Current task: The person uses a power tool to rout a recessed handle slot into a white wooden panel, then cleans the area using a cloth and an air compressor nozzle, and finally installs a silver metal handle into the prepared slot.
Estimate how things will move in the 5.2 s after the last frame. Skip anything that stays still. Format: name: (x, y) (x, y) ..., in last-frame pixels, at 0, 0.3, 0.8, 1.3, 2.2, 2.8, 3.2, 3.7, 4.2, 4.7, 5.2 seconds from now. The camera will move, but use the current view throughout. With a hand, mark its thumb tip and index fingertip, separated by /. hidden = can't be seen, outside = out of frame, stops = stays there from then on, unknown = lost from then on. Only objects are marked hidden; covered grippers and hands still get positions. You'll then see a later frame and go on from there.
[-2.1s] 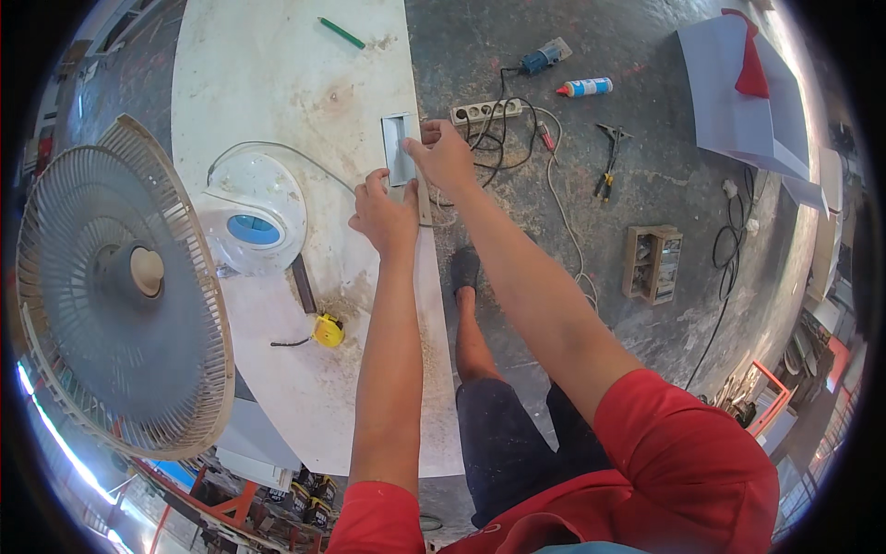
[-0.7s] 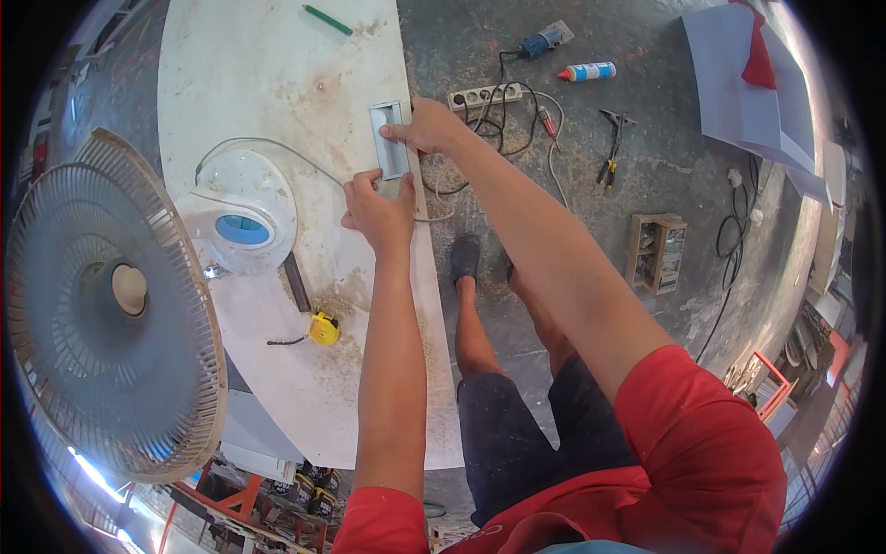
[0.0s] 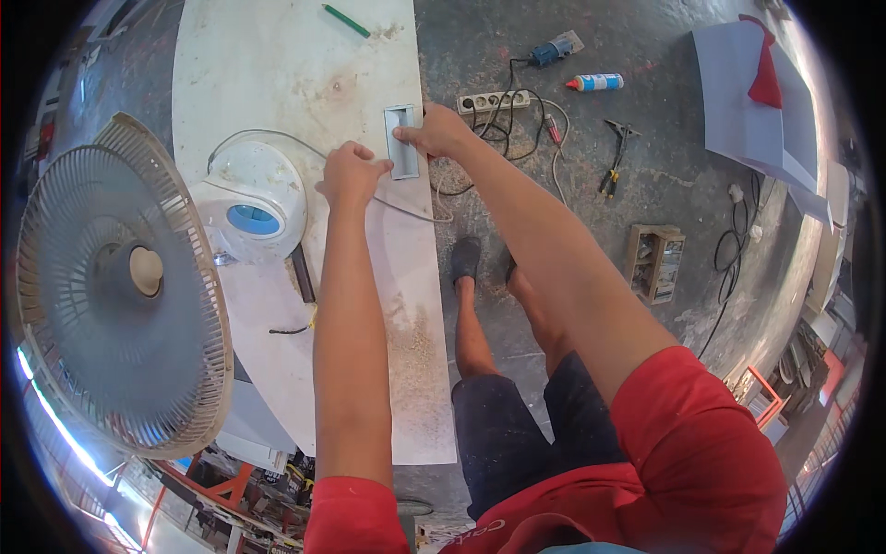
left hand: (388, 165)/(366, 159) (393, 169)/(366, 161) (405, 176)/(363, 155) stops
right hand: (391, 135)/(419, 129) (392, 135)/(417, 134) (389, 135)/(420, 125) (393, 137)/(423, 126) (394, 115)/(414, 121) (392, 127)/(412, 131) (402, 156)/(415, 165) (474, 176)/(467, 179) (611, 509)/(610, 509) (504, 460)/(506, 453) (578, 483)/(574, 481)

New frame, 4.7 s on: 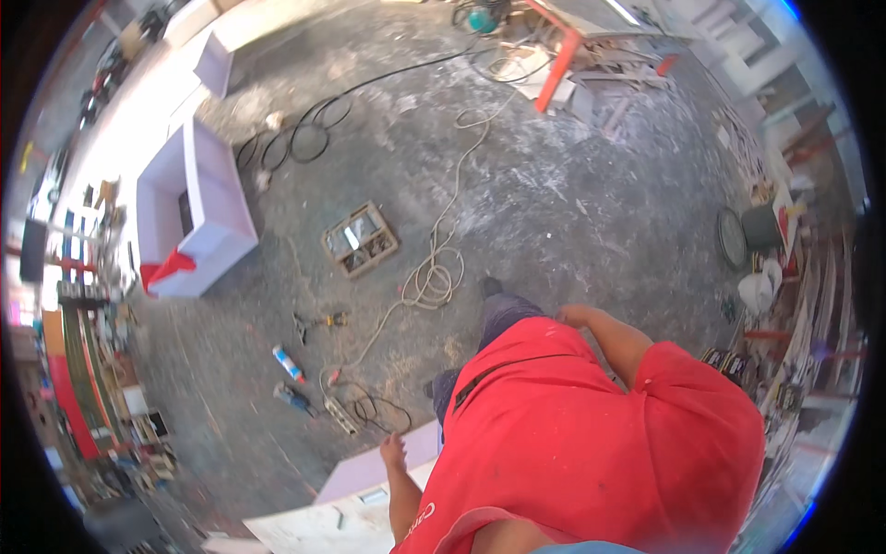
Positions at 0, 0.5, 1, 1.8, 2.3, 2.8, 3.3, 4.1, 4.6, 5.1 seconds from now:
left hand: (396, 431)/(394, 433) (415, 347)/(417, 358) (369, 264)/(366, 273) (370, 171)/(372, 179) (320, 148)/(323, 154) outside outside outside outside outside/(237, 4)
right hand: (559, 331)/(558, 324) (571, 206)/(573, 208) (539, 191)/(542, 193) (482, 79)/(487, 82) (396, 49)/(400, 49) (433, 68)/(439, 73) (408, 50)/(414, 54) (419, 49)/(424, 54) (375, 26)/(380, 28) (295, 10)/(297, 10)

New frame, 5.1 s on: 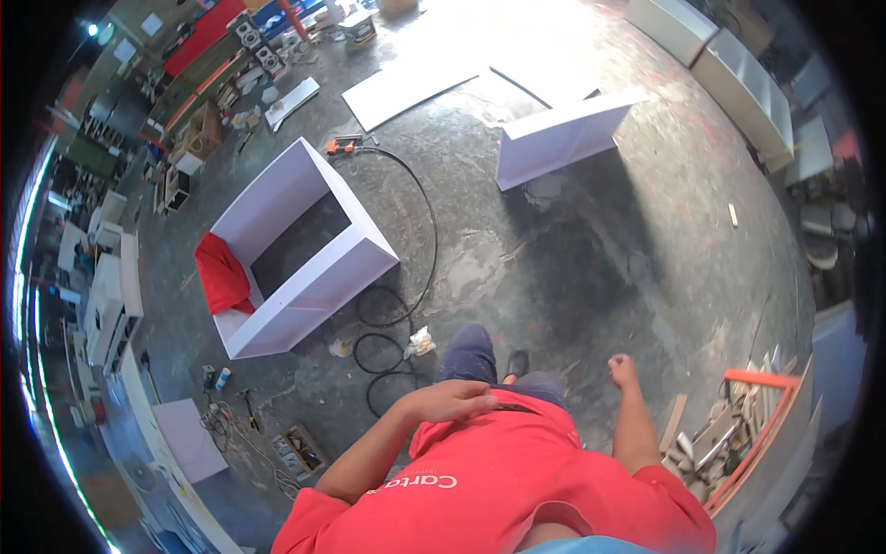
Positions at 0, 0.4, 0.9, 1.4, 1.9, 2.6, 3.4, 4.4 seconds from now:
black air hose: (383, 332) (383, 332) (383, 332) (385, 173) (368, 165) (375, 170) (371, 370) (376, 456)
left hand: (497, 405)/(483, 407) (425, 251)/(420, 262) (335, 155)/(322, 156) (322, 166)/(303, 167) (326, 168)/(305, 167) (322, 157)/(306, 158) (549, 372)/(557, 375) (541, 381)/(543, 375)
right hand: (611, 360)/(614, 358) (548, 229)/(554, 227) (401, 144)/(404, 144) (362, 154)/(364, 148) (355, 148)/(359, 148) (373, 141)/(378, 142) (374, 143)/(387, 143) (290, 433)/(292, 422)

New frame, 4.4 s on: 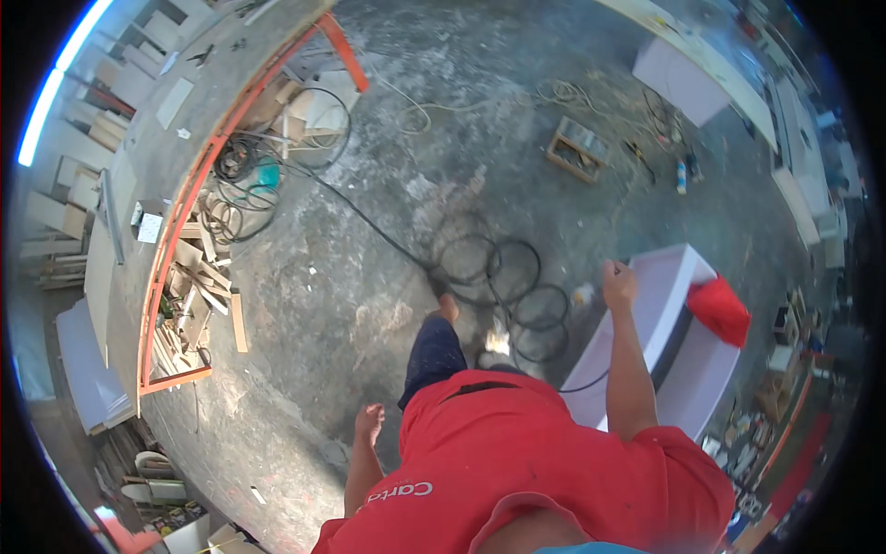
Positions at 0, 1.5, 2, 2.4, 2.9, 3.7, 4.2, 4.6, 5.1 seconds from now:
black air hose: (505, 273) (311, 27) outside hidden hidden outside outside outside (649, 26)
metal air spray gun: (201, 57) (246, 22) outside outside outside outside outside outside (702, 2)
left hand: (381, 406)/(382, 405) (252, 45)/(245, 51) (307, 8)/(300, 9) outside outside outside outside outside (681, 45)/(682, 48)
right hand: (608, 261)/(609, 268) outside/(487, 3) outside outside outside outside outside outside (678, 27)/(683, 34)

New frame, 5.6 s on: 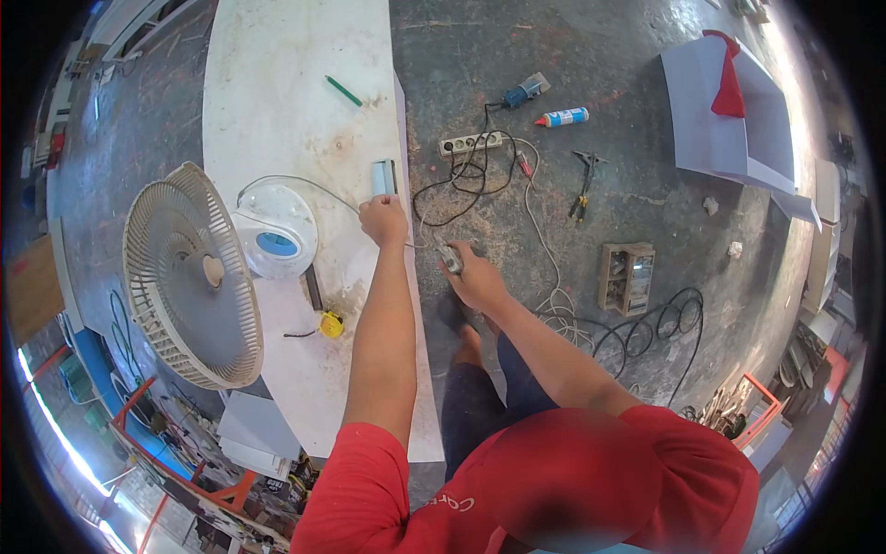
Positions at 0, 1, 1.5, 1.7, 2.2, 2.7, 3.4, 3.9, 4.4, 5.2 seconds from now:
silver recessed handle: (383, 181) (361, 281) (354, 275) stops
black air hose: (653, 325) (651, 339) (652, 338) (646, 339) (650, 337) (670, 353) (708, 350) (721, 336) (699, 330) (690, 330)
metal air spray gun: (450, 258) (418, 200) (421, 221) (419, 231) (420, 234) (472, 279) (623, 329) (636, 269) (597, 251) (591, 276)
left hand: (396, 200)/(388, 204) (381, 291)/(369, 292) (395, 226)/(388, 207) (395, 220)/(394, 214) (377, 223)/(376, 221) (399, 249)/(392, 215) (385, 321)/(372, 303) (431, 310)/(420, 301) (432, 300)/(420, 289) (431, 298)/(418, 284)
right hand: (441, 266)/(453, 247) (410, 224)/(438, 234) (415, 231)/(429, 230) (415, 240)/(427, 235) (421, 248)/(432, 239) (469, 287)/(474, 274) (623, 345)/(617, 346) (633, 292)/(631, 306) (598, 257)/(597, 261) (587, 283)/(586, 291)

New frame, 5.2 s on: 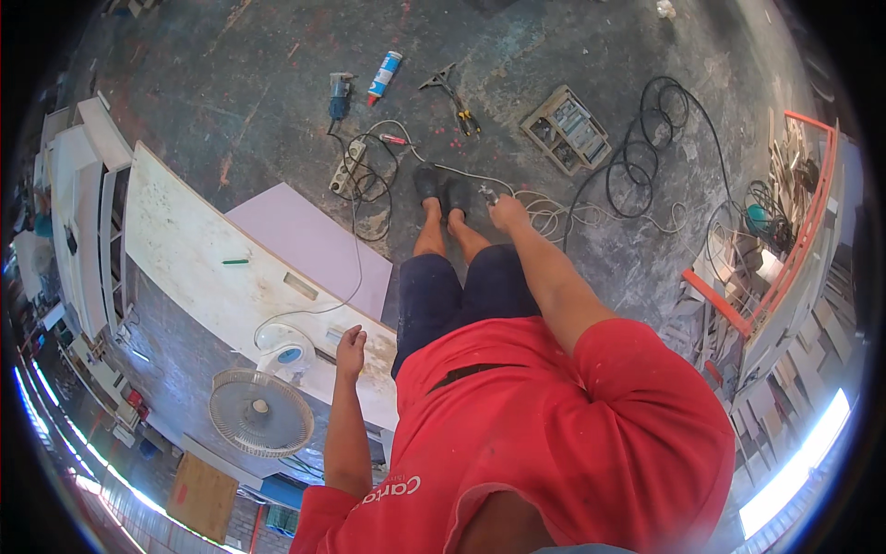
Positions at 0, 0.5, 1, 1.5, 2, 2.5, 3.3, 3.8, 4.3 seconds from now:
black air hose: (638, 159) (664, 182) (716, 251) (719, 251) (724, 250) (725, 245) (735, 237) (715, 257) (354, 448)
metal air spray gun: (489, 197) (404, 201) (309, 339) (297, 340) (295, 343) (302, 336) (303, 332) (330, 370) (273, 447)
left hand: (364, 331)/(358, 324) (357, 317)/(351, 311) (355, 305)/(349, 299) (359, 306)/(352, 300) (357, 302)/(349, 295) (355, 296)/(347, 290) (349, 286)/(342, 280) (359, 285)/(355, 281) (414, 346)/(415, 344)
right hand: (487, 208)/(498, 210) (405, 210)/(413, 195) (319, 349)/(299, 325) (320, 344)/(288, 326) (316, 345)/(286, 323) (321, 341)/(294, 316) (318, 340)/(297, 314) (347, 380)/(323, 363) (286, 460)/(281, 436)

